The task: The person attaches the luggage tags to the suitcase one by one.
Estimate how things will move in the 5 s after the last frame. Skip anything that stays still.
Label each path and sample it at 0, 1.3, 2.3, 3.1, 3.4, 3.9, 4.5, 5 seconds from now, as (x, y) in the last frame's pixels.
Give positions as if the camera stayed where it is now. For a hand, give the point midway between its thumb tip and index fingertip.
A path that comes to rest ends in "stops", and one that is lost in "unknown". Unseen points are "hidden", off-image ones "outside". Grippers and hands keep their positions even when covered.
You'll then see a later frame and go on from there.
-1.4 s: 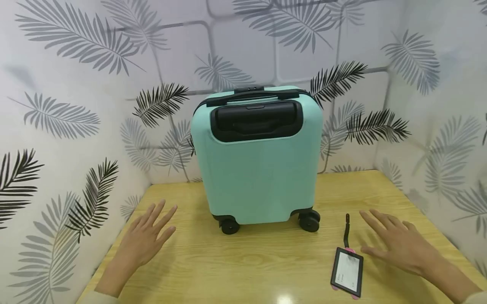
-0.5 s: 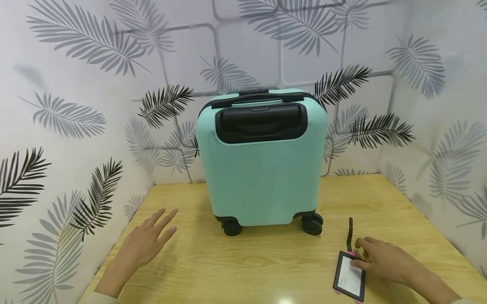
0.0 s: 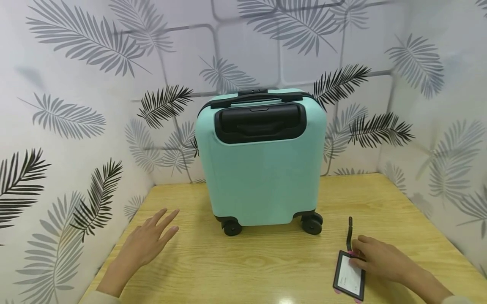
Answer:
black and pink luggage tag: (349, 274) (347, 272) (335, 265) (325, 262) (323, 261) (316, 257) (305, 253) (293, 265)
left hand: (184, 213) (202, 210) (219, 207) (228, 207) (233, 207) (247, 204) (261, 199) (275, 206)
right hand: (345, 252) (339, 241) (332, 233) (324, 230) (322, 227) (317, 224) (308, 220) (296, 228)

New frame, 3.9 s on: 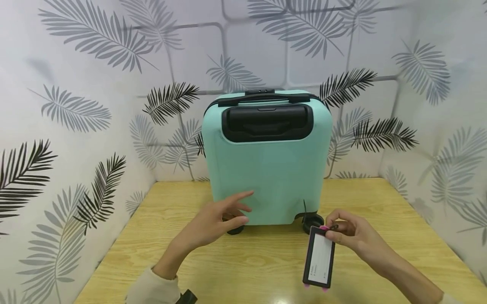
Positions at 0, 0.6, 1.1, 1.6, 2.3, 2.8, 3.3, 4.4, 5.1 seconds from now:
black and pink luggage tag: (320, 258) (309, 254) (297, 264) (297, 259) (297, 231) (293, 205) (294, 186) (289, 155) (287, 134)
left hand: (252, 202) (265, 198) (280, 205) (278, 204) (275, 192) (271, 178) (267, 161) (262, 125) (253, 100)
right hand: (320, 225) (313, 221) (301, 228) (300, 224) (299, 202) (299, 180) (298, 162) (298, 129) (295, 110)

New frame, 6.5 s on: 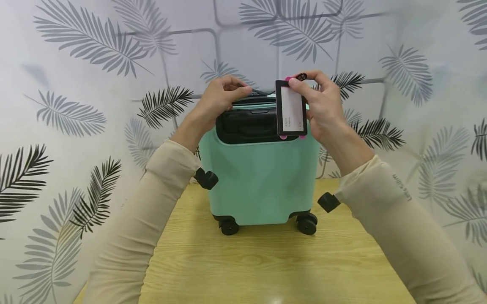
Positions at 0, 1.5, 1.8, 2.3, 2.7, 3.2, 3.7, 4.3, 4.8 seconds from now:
black and pink luggage tag: (291, 108) (291, 106) (289, 109) (288, 113) (288, 114) (284, 119) (281, 120) stops
left hand: (251, 94) (256, 105) (257, 103) (249, 94) (246, 95) (249, 99) (247, 103) (251, 100) (252, 96)
right hand: (289, 86) (283, 84) (281, 87) (280, 91) (279, 93) (274, 97) (271, 99) (270, 101) (269, 102)

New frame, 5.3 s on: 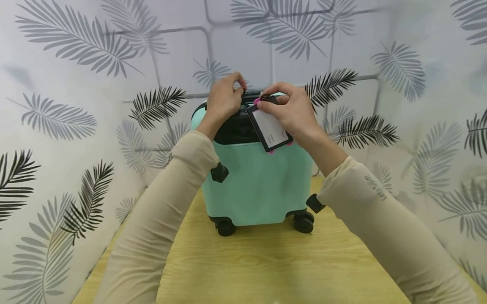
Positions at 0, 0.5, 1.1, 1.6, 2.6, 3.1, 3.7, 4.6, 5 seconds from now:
black and pink luggage tag: (269, 127) (262, 129) (260, 132) (258, 128) (253, 119) (252, 117) (250, 114) (250, 117) (252, 117)
right hand: (259, 105) (258, 110) (258, 109) (254, 105) (253, 100) (252, 98) (250, 97) stops

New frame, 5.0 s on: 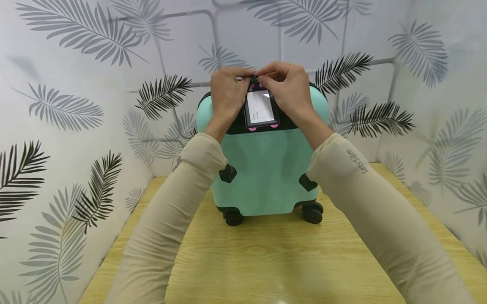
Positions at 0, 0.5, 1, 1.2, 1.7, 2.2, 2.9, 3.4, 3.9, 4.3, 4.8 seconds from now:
right hand: (257, 82) (257, 82) (256, 82) (261, 81) (257, 89) (259, 86) (261, 86) (260, 87) (263, 84) (264, 84) (269, 85)

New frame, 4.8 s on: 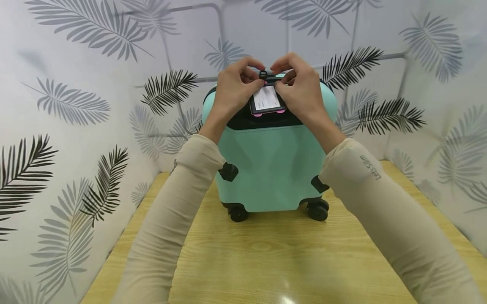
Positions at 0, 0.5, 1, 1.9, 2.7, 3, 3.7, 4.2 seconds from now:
right hand: (276, 81) (265, 80) (264, 79) (263, 74) (261, 83) stops

